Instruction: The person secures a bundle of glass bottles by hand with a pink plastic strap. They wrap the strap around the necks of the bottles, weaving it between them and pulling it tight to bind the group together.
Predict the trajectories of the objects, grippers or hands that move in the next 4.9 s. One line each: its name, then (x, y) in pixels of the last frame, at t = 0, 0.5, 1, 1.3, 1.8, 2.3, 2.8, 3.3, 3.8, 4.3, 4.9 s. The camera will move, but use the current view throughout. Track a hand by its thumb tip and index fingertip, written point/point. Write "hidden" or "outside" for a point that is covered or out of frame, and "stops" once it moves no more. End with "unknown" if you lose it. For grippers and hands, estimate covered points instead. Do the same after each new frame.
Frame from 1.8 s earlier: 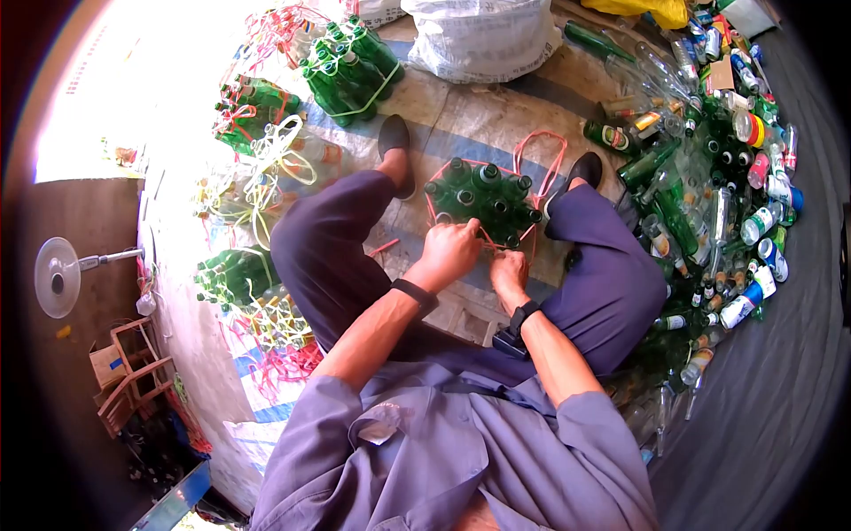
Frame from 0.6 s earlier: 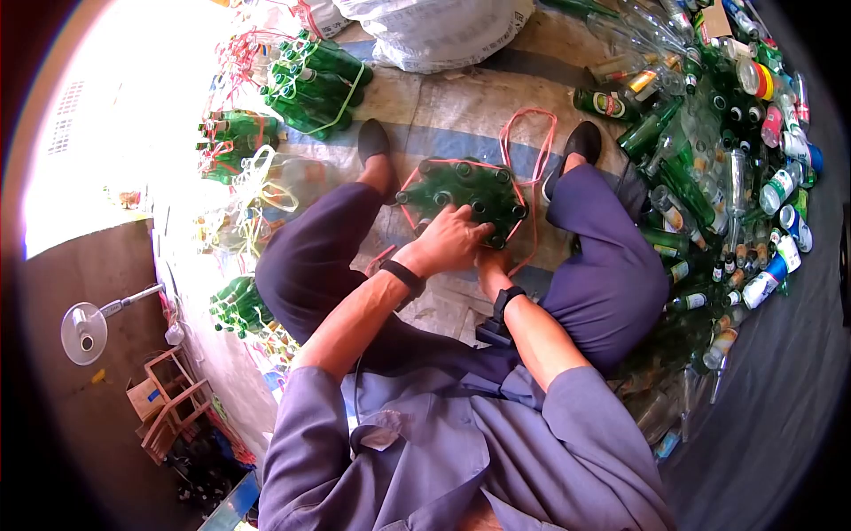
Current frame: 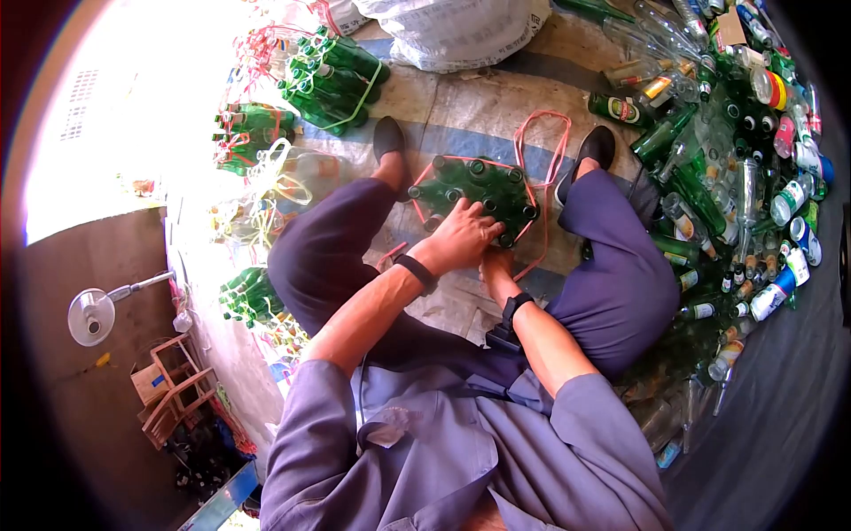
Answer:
left hand: (483, 240)/(500, 226) (484, 240)/(498, 228) (483, 240)/(503, 223) (483, 235)/(499, 221) (479, 236)/(489, 222) (478, 228)/(480, 220) (469, 216)/(478, 207) (456, 189)/(454, 187) (451, 178)/(450, 183) (445, 182)/(446, 180) (478, 239)/(477, 200)
right hand: (477, 246)/(477, 247) (473, 237)/(474, 246) (473, 233)/(475, 230) (475, 232)/(473, 240) (470, 251)/(466, 252) (473, 240)/(469, 248) (471, 237)/(472, 249) (470, 235)/(469, 236) (467, 237)/(466, 238) (482, 251)/(487, 262) (490, 236)/(491, 259)

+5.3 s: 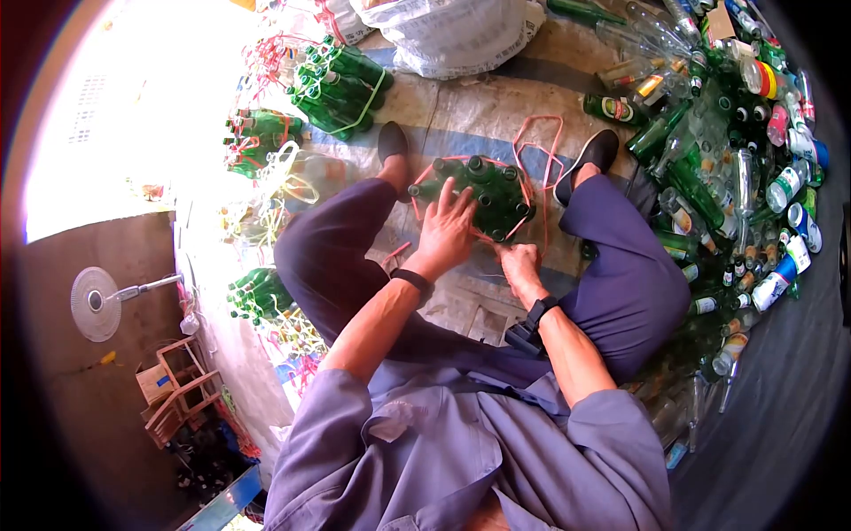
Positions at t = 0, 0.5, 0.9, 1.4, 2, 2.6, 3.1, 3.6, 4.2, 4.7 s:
pink plastic strap: (512, 232) (511, 232) (507, 230) (510, 233) (496, 242) (498, 241) (494, 241) stops
left hand: (467, 228)/(474, 198) (469, 231)/(476, 204) (465, 226)/(473, 203) (468, 237)/(474, 215) (483, 279)/(488, 270) (495, 304)/(496, 299) (494, 310)/(493, 305) (492, 313)/(489, 309) stops
right hand: (491, 236)/(499, 256) (497, 242)/(506, 258) (500, 247)/(508, 263) (497, 255)/(505, 262) (504, 275)/(505, 280) (492, 248)/(492, 254) (480, 254)/(479, 255) (472, 244)/(472, 248) (499, 270)/(503, 268) (475, 241)/(476, 240)

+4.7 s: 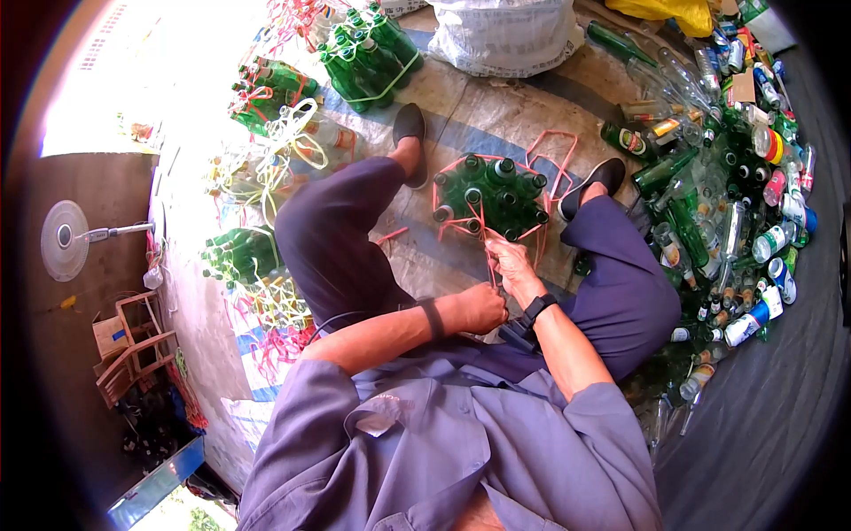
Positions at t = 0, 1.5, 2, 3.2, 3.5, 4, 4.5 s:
left hand: (491, 316)/(489, 312) (489, 309)/(495, 303) (474, 243)/(472, 245) (468, 234)/(464, 231) (470, 238)/(464, 235) (475, 237)/(468, 236) (477, 257)/(477, 265)

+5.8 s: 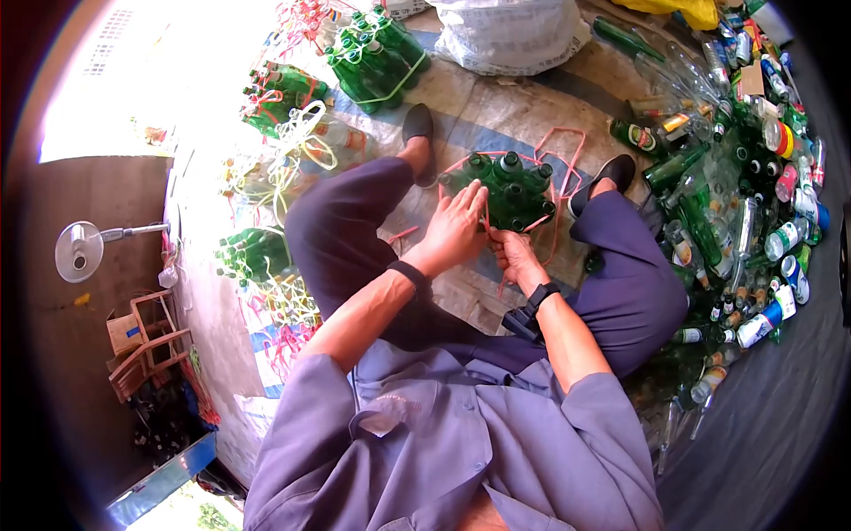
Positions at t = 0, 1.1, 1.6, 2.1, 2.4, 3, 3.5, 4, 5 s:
left hand: (484, 231)/(483, 185) (481, 216)/(481, 172) (483, 217)/(482, 174) (485, 220)/(482, 177) (488, 235)/(488, 216) (493, 257)/(496, 255) (498, 291)/(501, 289) (502, 285)/(509, 280) (486, 220)/(496, 200)
right hand: (489, 222)/(489, 232) (495, 244)/(498, 247) (500, 262)/(502, 253) (502, 245)/(501, 255) (498, 249)/(497, 263) (494, 302)/(498, 303) (495, 251)/(490, 233) (500, 233)/(495, 244) (509, 234)/(516, 250)

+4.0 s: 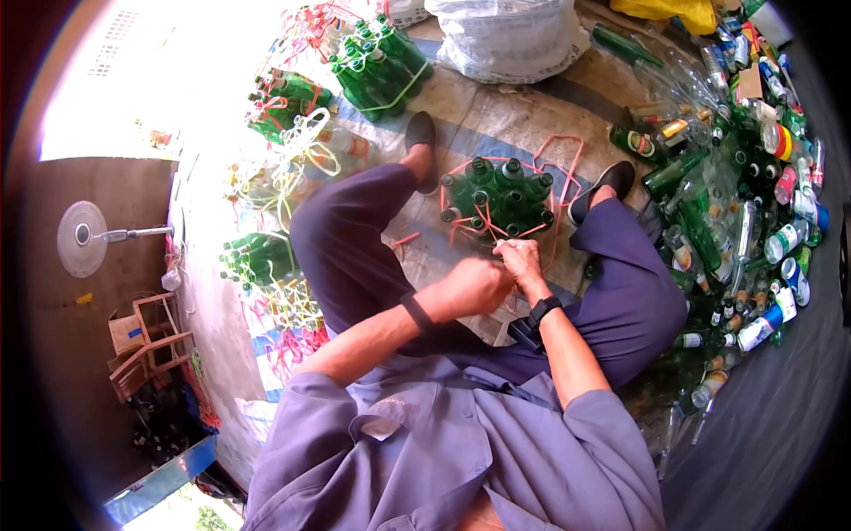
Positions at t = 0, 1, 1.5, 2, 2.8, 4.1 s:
pink plastic strap: (508, 238) (509, 238) (510, 234) (518, 230) (538, 227) (533, 227)
bundle of green glass bottles: (497, 198) (497, 198) (497, 198) (499, 197) (503, 193) (515, 193)
left hand: (501, 290)/(508, 284) (486, 226)/(496, 207) (484, 227)/(493, 213) (482, 227)/(492, 214) (516, 237)/(533, 210) (510, 202)/(511, 200)
right hand: (500, 239)/(495, 250) (508, 240)/(516, 256) (519, 233)/(525, 244) (532, 225)/(538, 235) (527, 218)/(536, 229) (520, 213)/(526, 222)

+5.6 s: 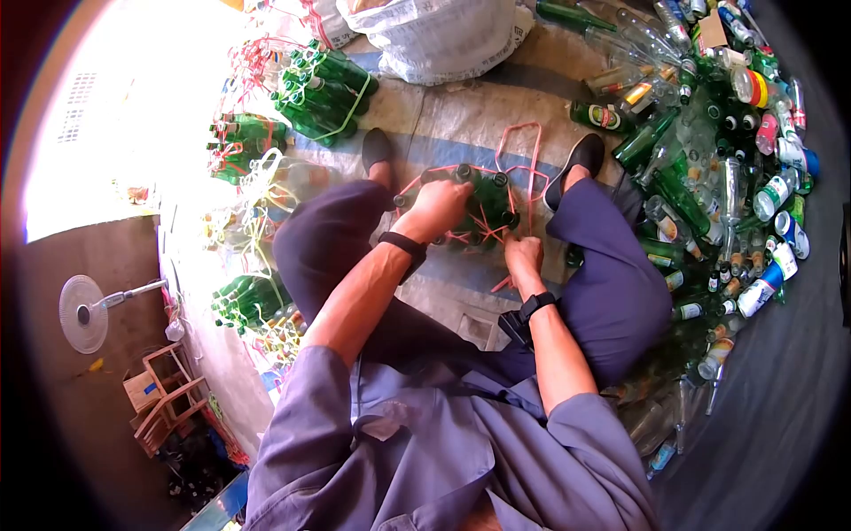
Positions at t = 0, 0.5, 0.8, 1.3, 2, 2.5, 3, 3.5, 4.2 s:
pink plastic strap: (497, 234) (500, 235) (500, 238) (505, 239) (506, 226) (511, 201) (508, 200) (509, 200) (502, 202)
left hand: (457, 198)/(463, 194) (484, 248)/(482, 198) (487, 233)/(479, 192) (482, 228)/(480, 192) (480, 229)/(479, 197) (480, 228)/(481, 195) (490, 226)/(494, 211) (490, 215)/(497, 211) (468, 209)/(471, 208)
right hand: (506, 225)/(511, 243) (509, 229)/(514, 248) (506, 236)/(510, 254) (515, 237)/(525, 253) (512, 219)/(524, 225) (522, 185)/(529, 188) (515, 194)/(517, 199) (511, 197)/(516, 197) (508, 199)/(512, 197)

